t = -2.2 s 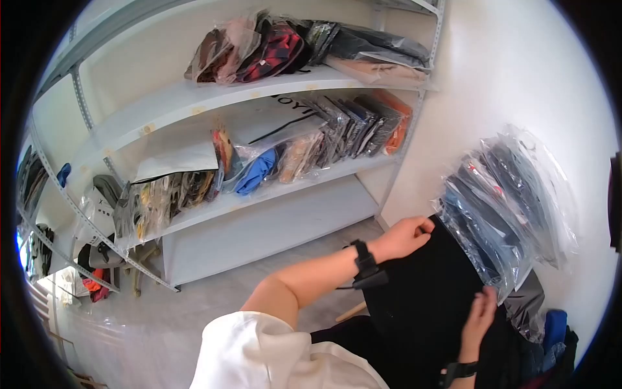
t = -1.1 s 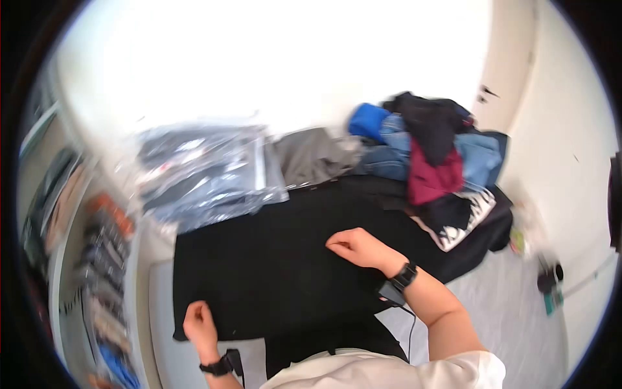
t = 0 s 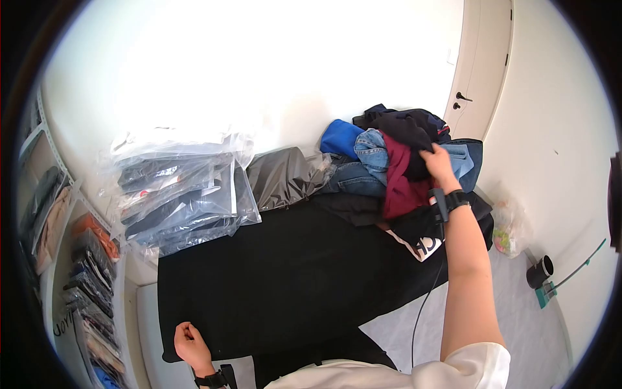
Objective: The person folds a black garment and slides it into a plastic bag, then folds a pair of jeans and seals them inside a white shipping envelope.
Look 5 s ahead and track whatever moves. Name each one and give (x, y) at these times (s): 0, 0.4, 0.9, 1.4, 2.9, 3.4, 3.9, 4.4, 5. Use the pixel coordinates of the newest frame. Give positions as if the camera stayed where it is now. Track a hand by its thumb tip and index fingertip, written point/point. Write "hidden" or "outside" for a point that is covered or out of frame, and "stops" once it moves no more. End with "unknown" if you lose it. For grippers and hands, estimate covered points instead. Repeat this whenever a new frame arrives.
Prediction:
black garment: (410, 136) (450, 125) (436, 111) (470, 129) (272, 275) (291, 296) (265, 310) (260, 301) (251, 275)
left hand: (188, 327)/(189, 326) (189, 327)/(188, 326) (189, 327)/(189, 326) (189, 325)/(189, 323) (116, 313)/(103, 301) (133, 332)/(125, 327) (143, 327)/(131, 319) (150, 334)/(143, 328) (147, 308)/(142, 306)
right hand: (420, 151)/(423, 146) (495, 121)/(487, 115) (536, 78)/(527, 58) unknown

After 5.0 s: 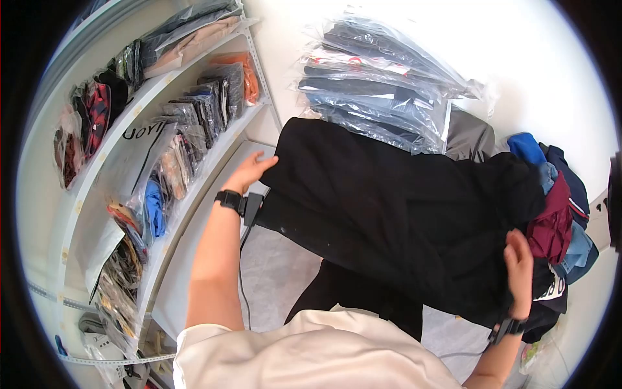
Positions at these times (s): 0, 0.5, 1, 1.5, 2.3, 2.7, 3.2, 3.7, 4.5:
black garment: (403, 199) (404, 196) (414, 159) (418, 167) (395, 196) (419, 203) (441, 170) (407, 195) (426, 235)
left hand: (276, 159)/(264, 155) (274, 159)/(279, 163) (214, 56)/(230, 56) (216, 53)/(246, 45) (283, 137)/(286, 151) (290, 136)/(293, 150) (307, 121)/(302, 117) (312, 247)/(321, 209) (254, 185)/(257, 178)
right hand: (509, 248)/(514, 231) (492, 302)/(497, 288) (585, 247)/(578, 236) (584, 214)/(577, 207) (470, 221)/(482, 205) (518, 237)/(524, 224) (542, 180)/(553, 166) (506, 216)/(510, 203) (562, 261)/(559, 258)

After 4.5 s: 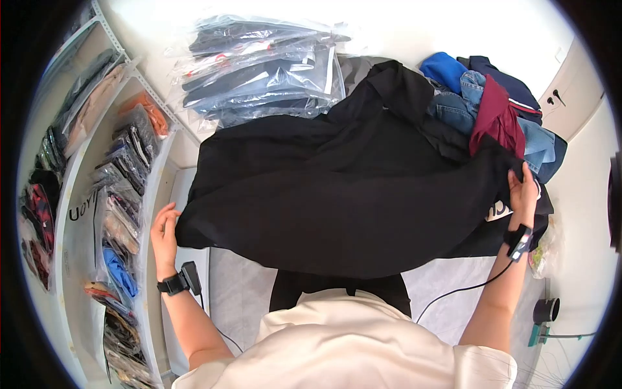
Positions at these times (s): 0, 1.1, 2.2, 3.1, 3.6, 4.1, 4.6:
black garment: (340, 194) (349, 197) (364, 184) (360, 186) (358, 193) (372, 197) (330, 191)
left hand: (172, 214)/(174, 207) (174, 235)/(181, 230) (153, 194)/(160, 190) (142, 196)/(153, 192) (155, 205)/(155, 199) (135, 198)/(144, 192) (142, 198)/(150, 192)
right hand: (525, 164)/(521, 161) (507, 207)/(534, 207) (495, 210)/(498, 203) (518, 184)/(515, 184) (494, 234)/(496, 224) (546, 186)/(541, 185) (552, 190)/(547, 183)

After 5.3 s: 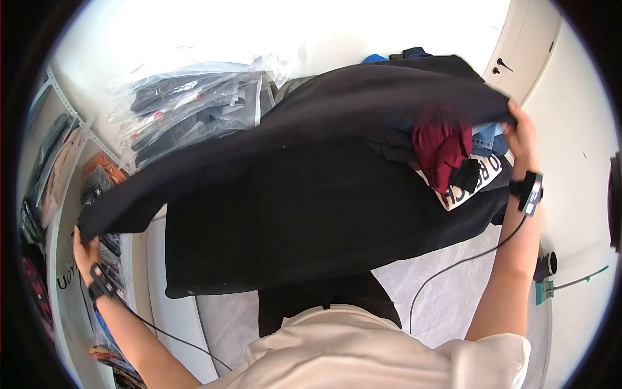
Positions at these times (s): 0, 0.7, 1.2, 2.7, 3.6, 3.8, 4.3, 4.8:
black garment: (311, 112) (276, 210) (264, 222) (261, 187) (347, 210) (347, 210) (377, 199) (391, 202)
left hand: (79, 227)/(84, 220) (113, 269)/(119, 263) (125, 281)/(130, 281) (91, 224)/(90, 216) (315, 250)/(322, 234) (363, 207)/(367, 192) (407, 177)/(401, 180) (397, 176)/(392, 156)
right hand: (510, 101)/(504, 100) (432, 191)/(435, 188) (461, 196)/(458, 184) (436, 71)/(431, 55) (395, 224)/(401, 206) (385, 237)/(379, 220) (392, 235)/(407, 217) (399, 238)/(401, 219)

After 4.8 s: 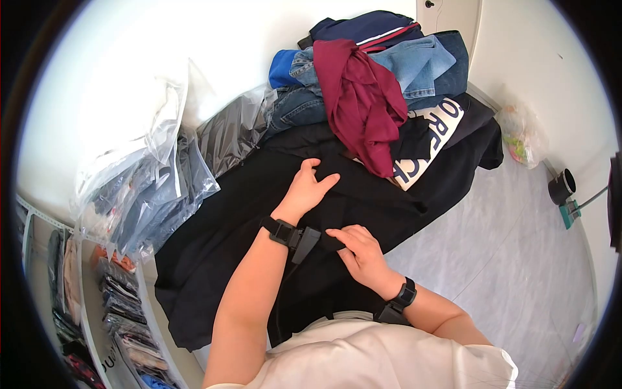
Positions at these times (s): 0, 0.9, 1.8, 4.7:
black garment: (311, 219) (314, 231) (315, 232) (96, 325)
left hand: (330, 176)/(319, 156) (341, 199)/(335, 194) (339, 108)/(330, 108) (111, 366)/(102, 360)
right hand: (341, 250)/(332, 231) (370, 218)/(371, 204) (376, 224)/(381, 212) unknown

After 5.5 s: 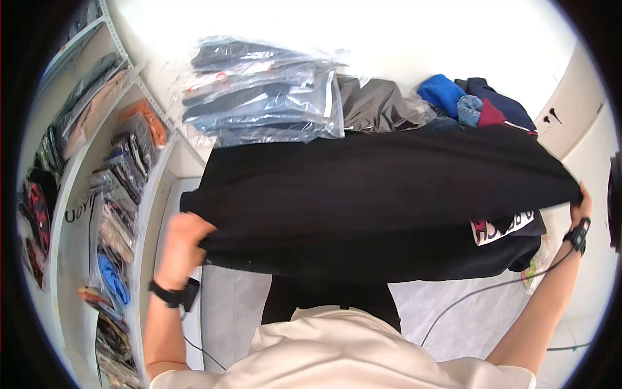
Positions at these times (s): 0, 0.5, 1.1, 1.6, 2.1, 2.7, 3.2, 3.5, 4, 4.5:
black garment: (369, 185) (341, 226) (254, 230) (271, 227) (281, 223) (348, 222) (354, 221) (300, 228) (278, 222) (297, 219)
left hand: (196, 244)/(207, 232) (210, 270)/(223, 253) (207, 239)/(209, 221) (176, 222)/(188, 210) (190, 229)/(181, 209) (240, 230)/(233, 201) (279, 243)/(277, 221) (277, 243)/(274, 220) (248, 232)/(252, 216) (253, 227)/(249, 217)
right hand: (580, 181)/(574, 179) (570, 158)/(562, 154) (287, 229)/(281, 197) (348, 234)/(348, 212) (383, 210)/(394, 190) (462, 199)/(462, 175) (451, 208)/(450, 185) (333, 194)/(325, 155) (297, 273)/(289, 247) (360, 220)/(365, 208)

